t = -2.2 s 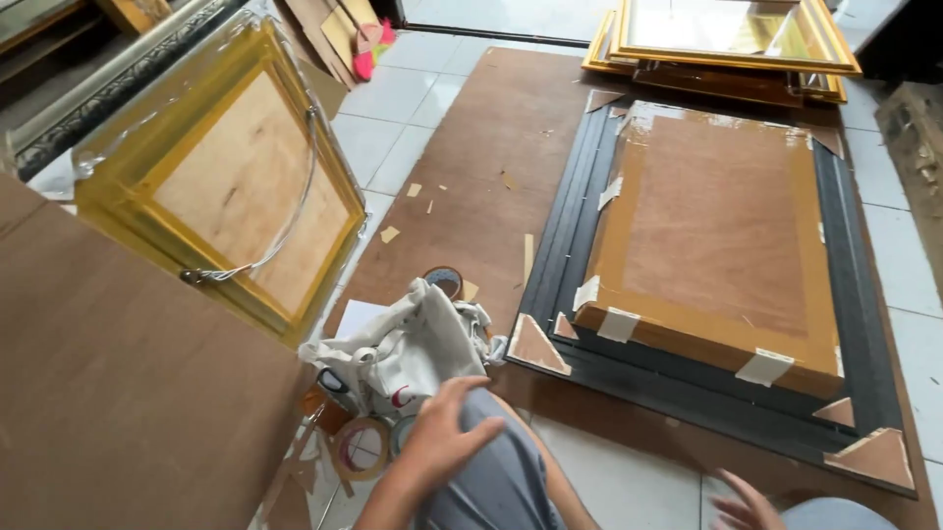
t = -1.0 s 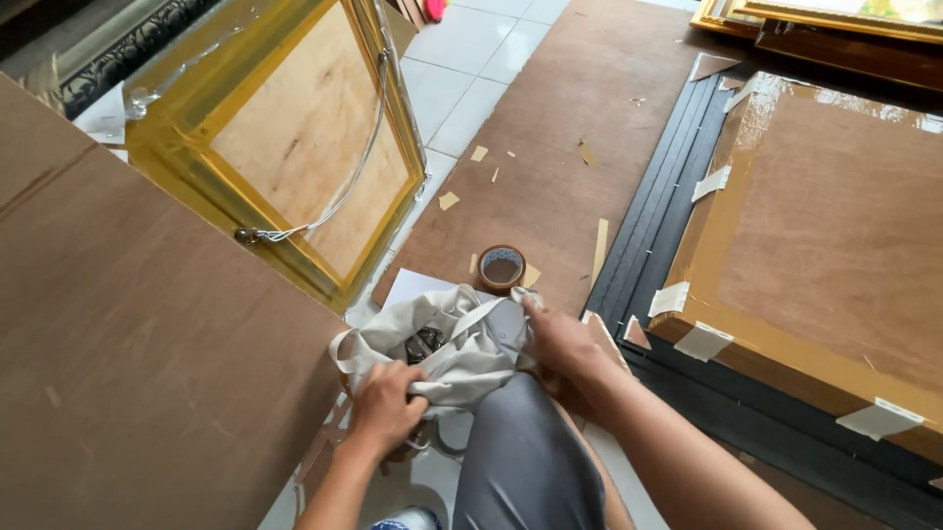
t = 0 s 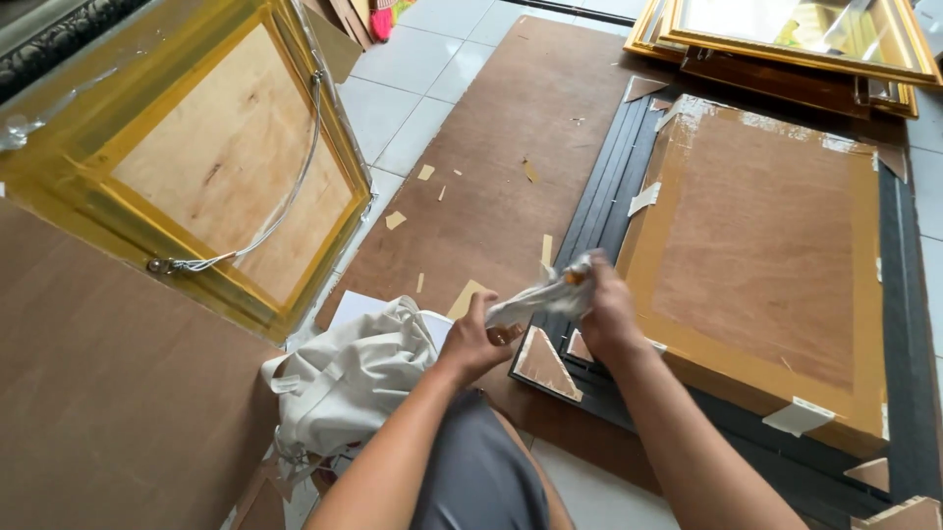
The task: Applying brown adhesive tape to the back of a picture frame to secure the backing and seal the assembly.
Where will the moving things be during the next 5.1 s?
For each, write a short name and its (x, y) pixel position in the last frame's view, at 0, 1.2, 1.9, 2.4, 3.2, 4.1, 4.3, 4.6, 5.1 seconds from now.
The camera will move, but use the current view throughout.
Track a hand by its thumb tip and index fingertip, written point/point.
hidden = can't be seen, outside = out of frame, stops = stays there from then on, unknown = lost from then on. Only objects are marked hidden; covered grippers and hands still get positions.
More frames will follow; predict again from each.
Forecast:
roll of brown tape: (500, 330) (463, 328) (468, 336) (482, 332) (653, 385) (772, 442) (771, 478) (781, 491) (746, 485)
small white rag: (548, 294) (578, 358) (607, 362) (606, 362) outside outside stops
metal cutter blade: hidden hidden (501, 326) (508, 328) outside outside outside stops
left hand: (509, 346)/(497, 301) (483, 345)/(448, 306) (493, 351)/(466, 313) (503, 347)/(482, 312) (678, 417)/(656, 350) (775, 471)/(783, 399) (761, 501)/(791, 438) (773, 514)/(802, 449) outside/(751, 455)
right hand: (592, 256)/(578, 264) (488, 338)/(500, 318) (519, 330)/(512, 306) (522, 332)/(525, 325) outside outside outside (777, 521)/(784, 474) (794, 499)/(790, 497)

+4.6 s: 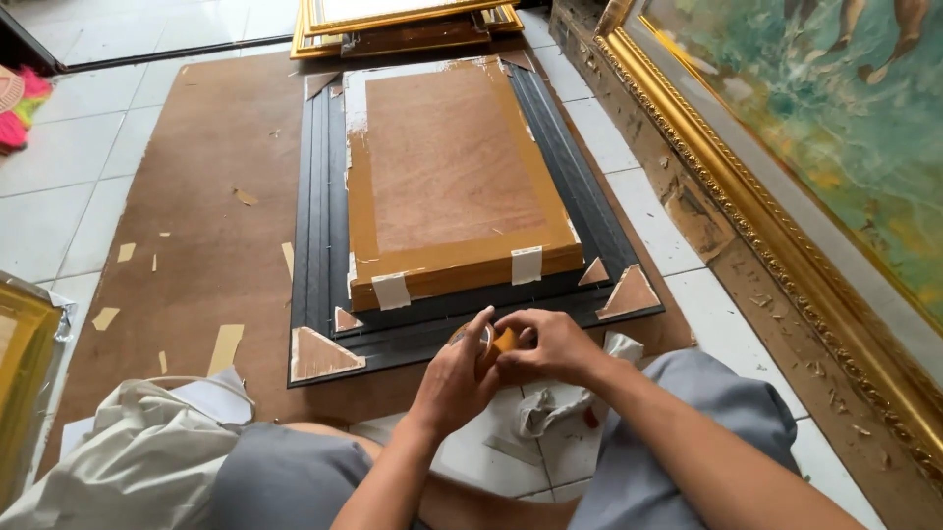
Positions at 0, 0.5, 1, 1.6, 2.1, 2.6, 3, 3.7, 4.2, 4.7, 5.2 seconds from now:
roll of brown tape: (495, 346) (483, 358) (490, 354) (482, 356) (465, 339) (466, 330) (463, 329) (476, 338) (298, 331) (292, 328) (307, 326)
left hand: (497, 367)/(486, 305) (500, 391)/(473, 334) (503, 363)/(485, 335) (487, 367)/(483, 343) (486, 357)/(482, 328) (495, 358)/(486, 329) (496, 351)/(484, 321) (496, 369)/(473, 314) (311, 333)/(311, 316) (327, 335)/(295, 345) (333, 334)/(301, 297)
right hand: (499, 371)/(495, 332) (506, 346)/(506, 346) (515, 352)/(520, 350) (500, 354)/(492, 338) (506, 332)/(498, 316) (503, 330)/(501, 311) (502, 327)/(504, 307) (492, 322)/(491, 317) (631, 218)/(638, 219) (615, 259)/(642, 231) (615, 260)/(627, 251)

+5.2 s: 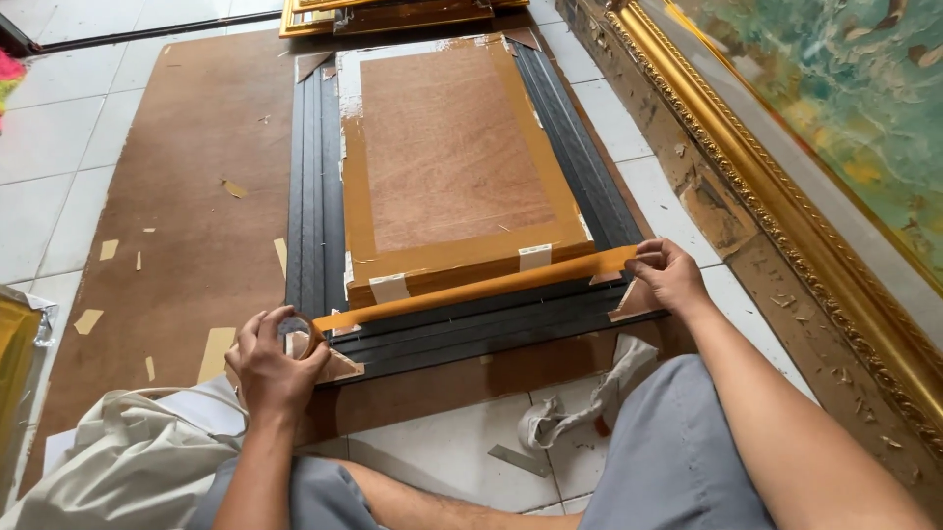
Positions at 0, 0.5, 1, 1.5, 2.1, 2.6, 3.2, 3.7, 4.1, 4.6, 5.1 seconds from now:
roll of brown tape: (298, 340) (302, 333) (307, 332) (305, 330) (311, 330) stops
left hand: (325, 347)/(290, 309) (333, 343)/(297, 303) (337, 341)/(301, 302) stops
right hand: (622, 263)/(634, 252) (624, 262)/(633, 255) (625, 263)/(635, 255) (626, 263)/(637, 255) (627, 264)/(637, 257) (626, 254)/(636, 245) (615, 238)/(619, 230) (600, 234)/(598, 223) (603, 233)/(610, 220) (600, 233)/(601, 224) (649, 269)/(643, 270)

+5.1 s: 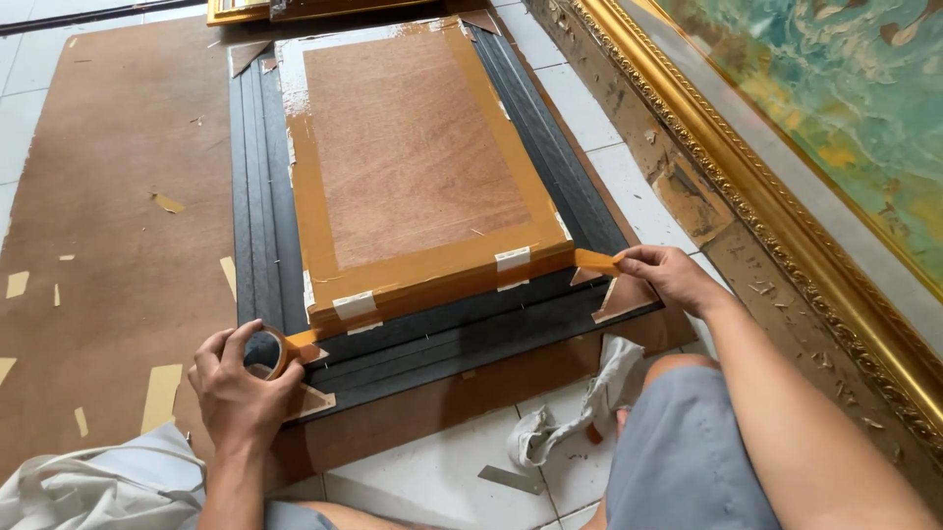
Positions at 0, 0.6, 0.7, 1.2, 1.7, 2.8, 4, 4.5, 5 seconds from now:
roll of brown tape: (264, 353) (228, 366) (224, 365) (219, 361) (220, 358) (216, 359) (210, 377) (215, 354) (203, 357)
left hand: (296, 365)/(257, 326) (262, 370)/(216, 341) (259, 366)/(212, 342) (252, 364)/(203, 339) (253, 364)/(207, 335) (248, 365)/(203, 336) (240, 389)/(201, 354) (243, 363)/(206, 330) (236, 367)/(197, 333)
right hand: (621, 265)/(614, 265) (588, 266)/(587, 244) (587, 266)/(587, 240) (578, 262)/(581, 259) (569, 267)/(578, 240) (588, 277)/(587, 269) (580, 295)/(583, 258) (577, 295)/(579, 261) (378, 311)/(316, 272)

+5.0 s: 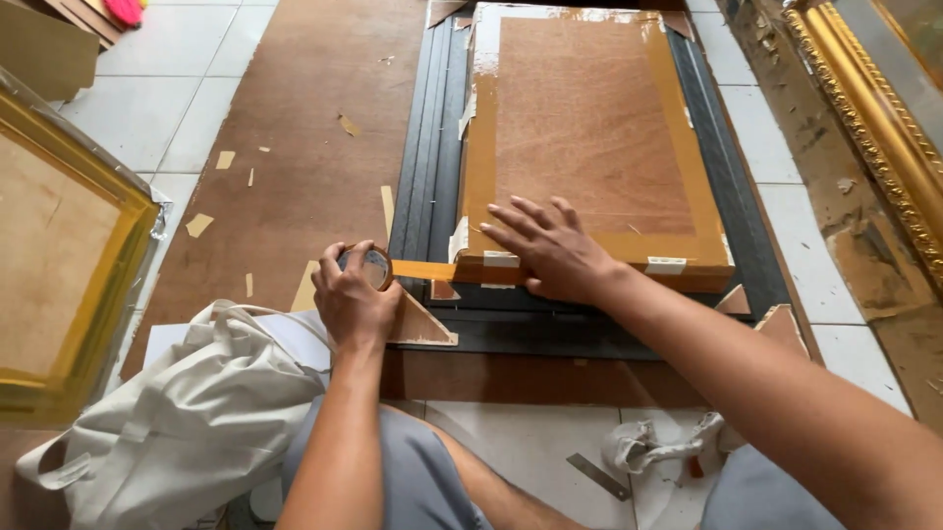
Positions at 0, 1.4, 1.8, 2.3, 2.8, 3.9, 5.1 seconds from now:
roll of brown tape: (370, 268) (372, 267) (369, 268) (372, 264) (368, 270) (336, 275) (339, 315)
metal cutter blade: (597, 476) (597, 476) (573, 461) (580, 458) (457, 295) (440, 283) (515, 341)
left hand: (391, 286)/(371, 246) (410, 295)/(388, 251) (409, 300)/(388, 257) (415, 285)/(352, 237) (389, 290)/(351, 242) (361, 294)/(320, 257) (468, 331)/(451, 268)
right hand: (529, 277)/(490, 223) (589, 466)/(596, 445) (587, 467)/(585, 468) (574, 452)/(590, 456) (453, 313)/(464, 301) (441, 298)/(447, 301) (513, 343)/(513, 335)

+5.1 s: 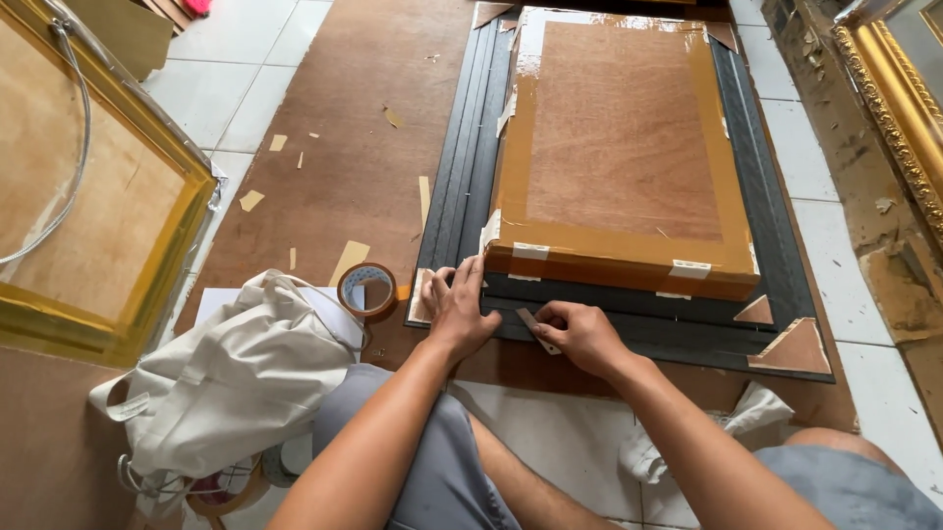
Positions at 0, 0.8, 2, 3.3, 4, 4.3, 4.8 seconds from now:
small white rag: (722, 424) (722, 424) (698, 315) (561, 243) (760, 252) (592, 232) (540, 218)
right hand: (536, 331)/(536, 324) (541, 340)/(539, 328) (675, 286)/(669, 288) (559, 297)/(521, 274) (725, 312)/(682, 286) (558, 285)/(523, 273) (496, 258)/(497, 255)

